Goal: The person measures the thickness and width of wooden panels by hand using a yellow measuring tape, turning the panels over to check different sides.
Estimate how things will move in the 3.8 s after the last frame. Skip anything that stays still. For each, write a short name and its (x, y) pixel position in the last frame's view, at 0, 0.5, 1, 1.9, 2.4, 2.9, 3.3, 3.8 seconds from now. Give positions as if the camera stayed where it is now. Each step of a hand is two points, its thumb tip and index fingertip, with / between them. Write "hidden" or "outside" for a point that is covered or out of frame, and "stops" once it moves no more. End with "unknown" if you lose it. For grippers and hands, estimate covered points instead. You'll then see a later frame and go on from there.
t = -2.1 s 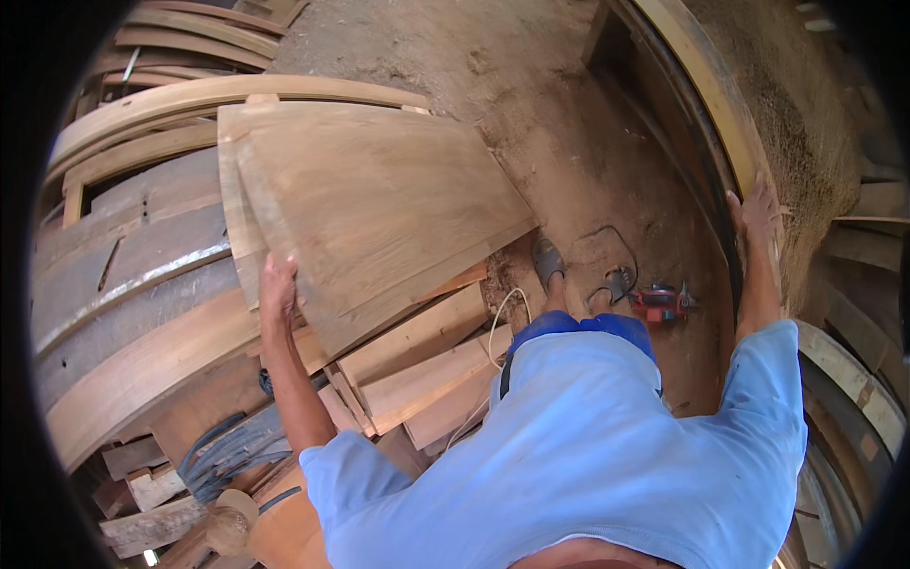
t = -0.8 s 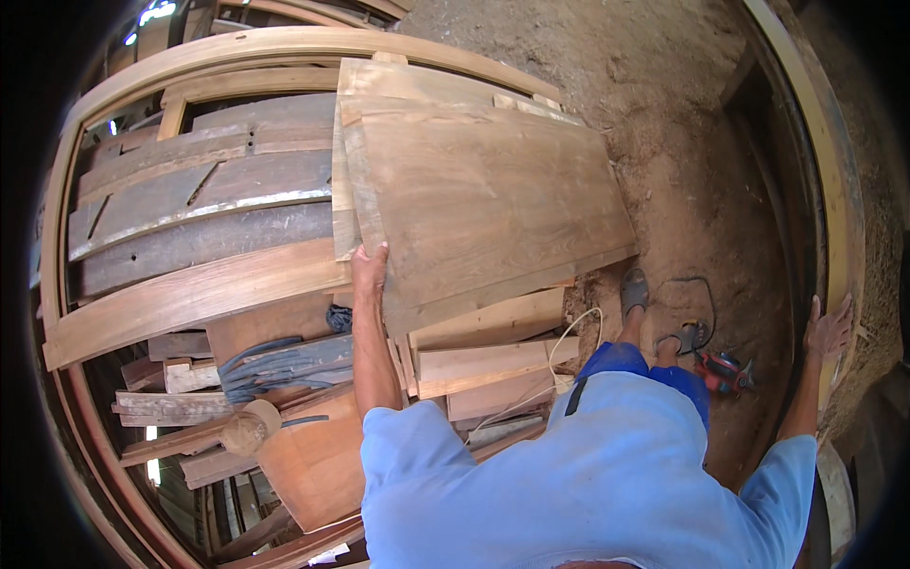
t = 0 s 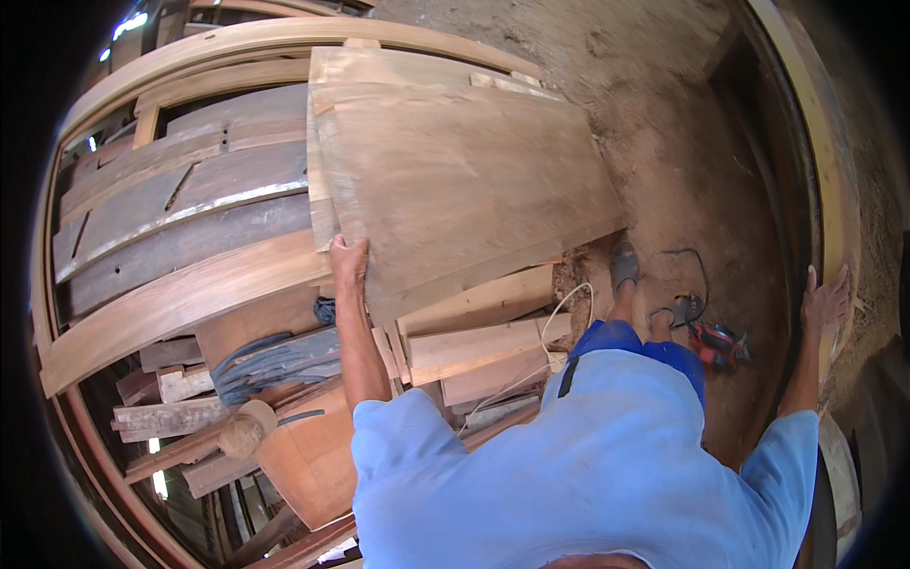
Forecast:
large thin wooden panel: (462, 185) (465, 190) (480, 177) (560, 143) (569, 143) (603, 124) (656, 181) (652, 299)
left hand: (362, 239)/(357, 231) (360, 233)/(361, 226) (394, 192)/(396, 180) (541, 113)/(508, 71) (554, 115)/(521, 73) (635, 272)/(578, 196) (640, 255)/(615, 182) (609, 215)/(626, 190)
right hand: (814, 268)/(845, 265) (817, 268)/(847, 266) (817, 266)/(848, 262) (672, 371)/(676, 379) (701, 218)/(703, 212) (518, 60)/(551, 56) (633, 205)/(623, 160) (557, 451)/(622, 330)

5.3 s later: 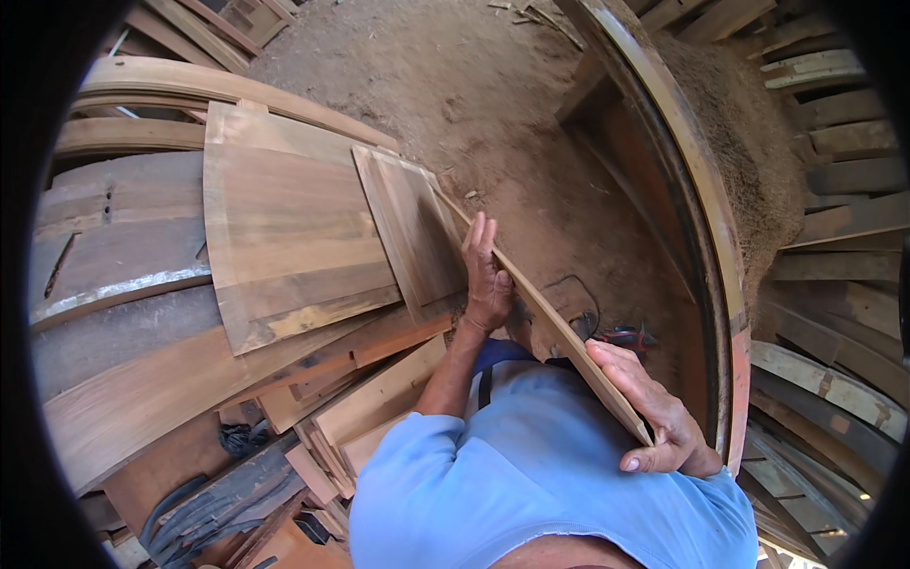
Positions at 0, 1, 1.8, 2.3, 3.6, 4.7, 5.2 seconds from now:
large thin wooden panel: (547, 320) (551, 303) (467, 229) (439, 232) (454, 211) (410, 230) (426, 208)
short grooved wooden block: hidden hidden (319, 465) (319, 465) (309, 461) (288, 254) (343, 219)
left hand: (511, 272)/(491, 221) (496, 224)/(484, 194) (573, 276)/(504, 211) (480, 236)/(420, 200) (326, 461)/(317, 466) (285, 265)/(333, 197) (306, 272)/(324, 239)
right hand: (625, 473)/(600, 367) (613, 377)/(578, 255) (427, 78)/(412, 67) (384, 96)/(389, 94) (387, 84)/(378, 85) (347, 140)/(317, 98) (357, 147)/(307, 121)

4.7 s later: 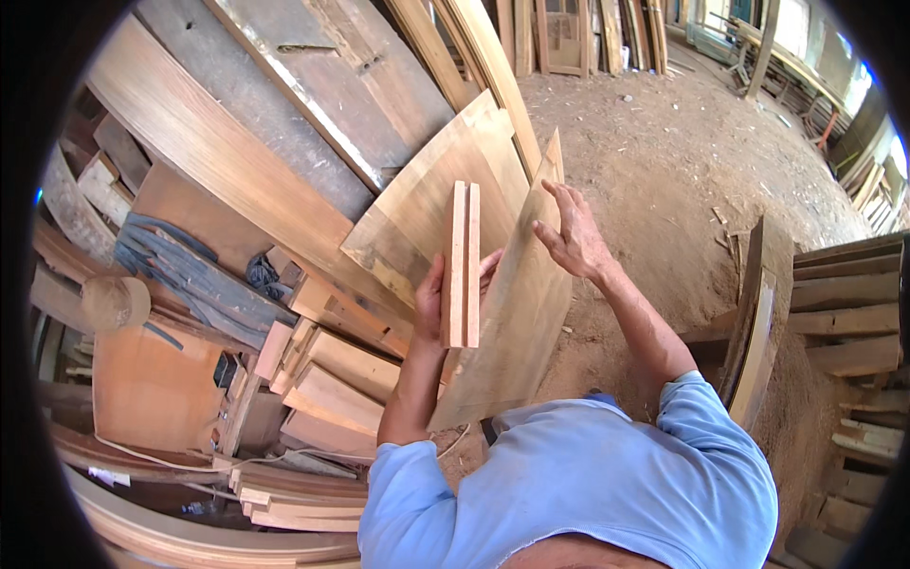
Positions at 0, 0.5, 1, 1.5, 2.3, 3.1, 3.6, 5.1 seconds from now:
large thin wooden panel: (515, 313) (536, 312) (526, 303) (520, 290) (521, 264) (524, 276) (530, 259) (552, 222)
short grooved wooden block: (462, 265) (496, 274) (494, 247) (495, 228) (508, 179) (512, 176) (539, 152) (574, 88)
left hand: (438, 250)/(500, 248) (441, 266)/(469, 260) (465, 243)/(445, 230) (461, 246)/(450, 246) (480, 211)/(451, 208) (489, 257)/(463, 258) (505, 224)/(471, 216) (534, 210)/(522, 221)
right hand: (540, 226)/(551, 182) (541, 235)/(532, 188) (540, 230)/(529, 192) (552, 185)/(572, 145) (534, 188)/(523, 181) (548, 185)/(536, 185) (526, 175)/(496, 155) (568, 139)/(544, 132)

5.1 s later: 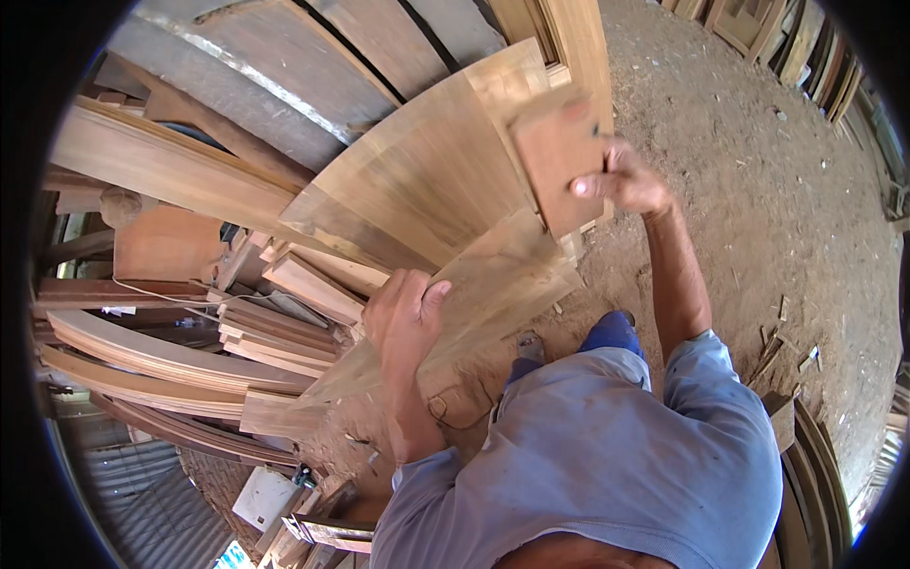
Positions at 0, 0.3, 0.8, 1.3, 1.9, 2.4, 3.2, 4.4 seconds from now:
large thin wooden panel: (462, 306) (445, 308) (383, 373) (358, 403) (354, 433) (359, 426) (381, 396) (375, 380)
short grooved wooden block: (559, 164) (530, 239) (495, 304) (497, 319) (508, 331) (520, 331) (535, 320) (483, 322)
left hand: (447, 281)/(426, 289) (406, 320)/(387, 324) (357, 393)/(343, 392) (312, 429)/(307, 428) (306, 459)/(305, 457) (302, 454)/(291, 451) (256, 434)/(260, 441) (251, 411)/(244, 411)
right hand: (575, 190)/(556, 154) (545, 266)/(533, 233) (514, 319)/(498, 290) (515, 321)/(499, 296) (522, 330)/(508, 310) (536, 329)/(524, 313) (553, 316)/(544, 307) (502, 327)/(497, 308)

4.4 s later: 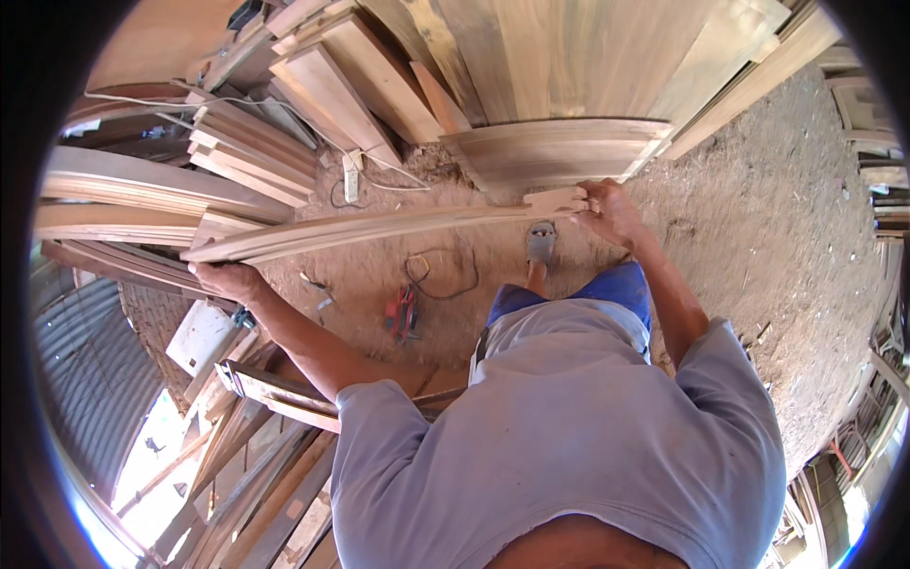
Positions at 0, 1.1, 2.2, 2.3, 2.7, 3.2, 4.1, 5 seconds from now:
large thin wooden panel: (391, 225) (393, 280) (369, 245) (366, 246) (364, 246) (339, 248) (320, 274) (397, 246)
short grooved wooden block: (557, 201) (539, 298) (534, 242) (535, 240) (526, 233) (504, 230) (326, 204) (565, 229)
left hand: (208, 246)/(199, 246) (194, 327)/(209, 297) (217, 260)/(220, 260) (224, 251)/(220, 260) (234, 245)/(220, 261) (212, 285)/(229, 257) (232, 244)/(247, 234) (190, 302)/(195, 300)
right hand: (578, 217)/(579, 193) (566, 297)/(557, 281) (562, 261)/(554, 229) (558, 260)/(550, 226) (553, 252)/(542, 219) (530, 249)/(522, 213) (368, 232)/(373, 183) (587, 233)/(581, 223)

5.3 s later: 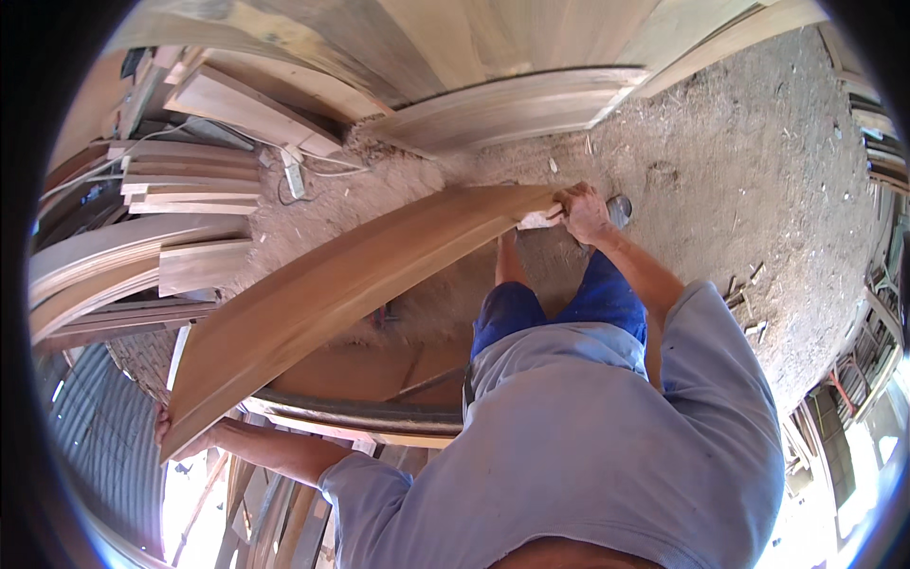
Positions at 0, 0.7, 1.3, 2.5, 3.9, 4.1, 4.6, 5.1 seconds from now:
large thin wooden panel: (355, 284) (359, 274) (318, 258) (325, 255) (370, 291) (373, 292) (335, 319) (331, 316)
short grooved wooden block: (542, 216) (569, 208) (493, 215) (748, 158) (606, 273) (555, 268) (506, 292) (510, 290)
left hand: (162, 442)/(161, 420) (136, 432)/(140, 419) (121, 359)/(129, 333) (194, 96)/(172, 88) (168, 418)/(163, 373) (170, 428)/(162, 383) (197, 444)/(187, 431) (194, 432)/(180, 420)
right hand: (566, 212)/(560, 198) (591, 205)/(586, 198) (520, 223)/(521, 203) (760, 185)/(778, 126) (600, 265)/(618, 233) (577, 283)/(588, 226) (533, 305)/(507, 251) (536, 304)/(514, 246)

